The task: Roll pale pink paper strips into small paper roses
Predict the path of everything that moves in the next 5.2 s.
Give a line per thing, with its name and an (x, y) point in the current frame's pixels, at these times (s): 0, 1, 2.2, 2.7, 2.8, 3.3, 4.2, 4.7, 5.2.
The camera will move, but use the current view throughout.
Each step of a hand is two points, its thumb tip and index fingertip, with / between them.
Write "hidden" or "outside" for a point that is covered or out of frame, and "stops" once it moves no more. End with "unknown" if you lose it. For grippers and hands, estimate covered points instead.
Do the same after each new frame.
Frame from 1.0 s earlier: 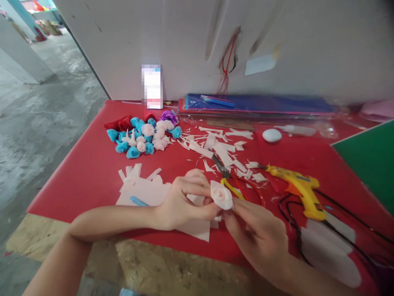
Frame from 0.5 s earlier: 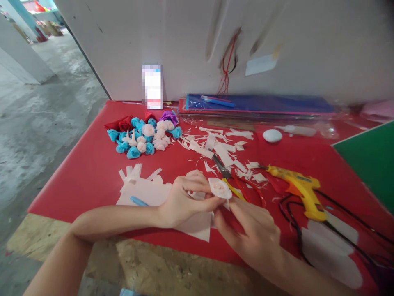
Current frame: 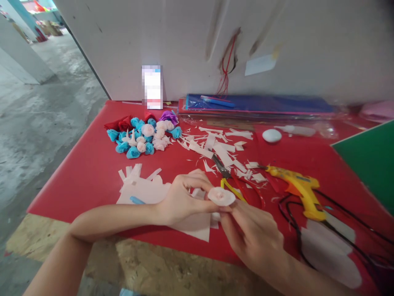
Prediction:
pale pink paper rose: (221, 197) (237, 187) (227, 200) (226, 201) (226, 201) (228, 203) (228, 205) (230, 206) (230, 211)
left hand: (230, 209)/(218, 205) (227, 199)/(216, 183) (237, 218)/(221, 206) (222, 204)/(220, 209) (220, 203)/(220, 209) (214, 208)/(221, 219) (211, 216)/(217, 228) (213, 212)/(220, 221) (210, 211)/(220, 220)
right hand: (227, 209)/(217, 205) (223, 196)/(220, 227) (237, 213)/(222, 209) (233, 211)/(224, 204) (232, 213)/(223, 206) (239, 219)/(228, 216) (235, 218)/(222, 218) (236, 216)/(230, 226) (226, 213)/(236, 245)

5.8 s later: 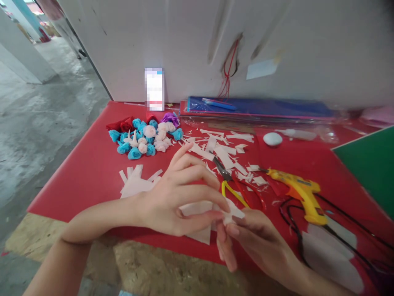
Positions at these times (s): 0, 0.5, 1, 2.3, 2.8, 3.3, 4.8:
pale pink paper rose: (232, 210) (225, 213) (229, 212) (225, 212) (218, 213) (211, 207) (236, 209)
left hand: (223, 207)/(222, 209) (217, 209)/(214, 210) (218, 215)/(217, 213) unknown
right hand: (225, 226)/(222, 252) (223, 226)/(224, 256) (221, 223)/(216, 250) (236, 228)/(220, 223) (236, 231)/(216, 224) (226, 226)/(220, 242) (231, 209)/(230, 230)

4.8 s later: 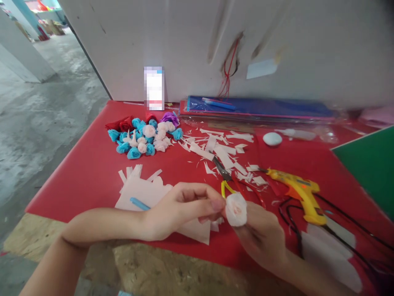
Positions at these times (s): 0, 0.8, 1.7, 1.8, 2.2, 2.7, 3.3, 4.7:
pale pink paper rose: (236, 210) (237, 206) (238, 193) (236, 194) (221, 200) (212, 202) (223, 208) (231, 196)
left hand: (221, 204)/(221, 216) (219, 204)/(214, 232) (217, 199)/(222, 207) (222, 206)/(220, 199) (223, 207)/(214, 197) (219, 206)/(216, 203) (222, 216)/(227, 186) (225, 207)/(231, 207)
right hand: (231, 209)/(230, 230) (236, 211)/(228, 213) (239, 195)/(238, 220) (237, 197)/(237, 220) (230, 207)/(221, 206) (229, 210)/(220, 207) (229, 203)/(220, 217) (230, 206)/(217, 218)

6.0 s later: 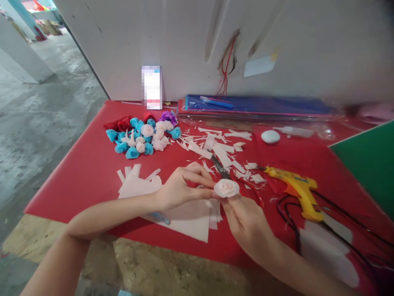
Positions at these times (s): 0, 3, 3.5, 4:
left hand: (223, 195)/(224, 194) (183, 189)/(184, 193) (184, 190)/(187, 194) (186, 188)/(190, 185)

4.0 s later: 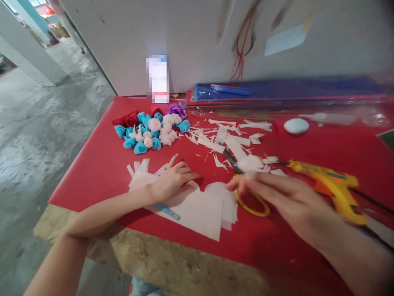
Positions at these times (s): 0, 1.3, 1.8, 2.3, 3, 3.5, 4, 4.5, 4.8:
pale pink paper rose: hidden (207, 170) (237, 215) (243, 210) (252, 203) (246, 194) (239, 191) (232, 183) (230, 185)
pale pink paper petal: hidden (216, 196) (211, 194) (249, 189) (246, 183) (239, 179) (235, 176) (226, 170) (221, 174)
left hand: (195, 183)/(199, 180) (190, 178)/(191, 181) (205, 181)/(206, 183) (239, 190)/(252, 189) (234, 197)/(241, 209) (240, 196)/(229, 207) (236, 196)/(231, 204) (237, 195)/(237, 199) (240, 200)/(234, 207)

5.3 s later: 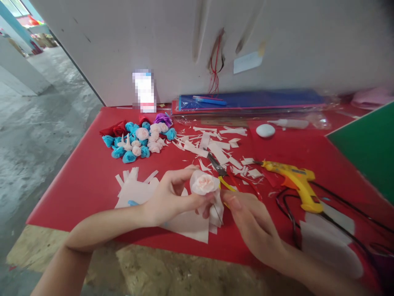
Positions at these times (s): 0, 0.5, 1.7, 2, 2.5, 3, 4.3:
pale pink paper rose: (205, 183) (207, 190) (202, 191) (207, 191) (221, 191) (239, 224) (224, 245)
pale pink paper petal: (198, 176) (200, 180) (200, 181) (208, 180) (217, 181) (236, 211) (222, 232)
left hand: (214, 198)/(210, 201) (219, 207)/(213, 207) (219, 207)/(212, 206) (218, 210)/(213, 192) (216, 202)/(208, 187) (216, 212)/(221, 217) (215, 224)/(226, 238)
right hand: (222, 194)/(211, 220) (207, 203)/(204, 226) (200, 211)/(207, 229) (202, 207)/(207, 222) (211, 198)/(213, 212) (222, 212)/(209, 213) (216, 206)/(228, 225)

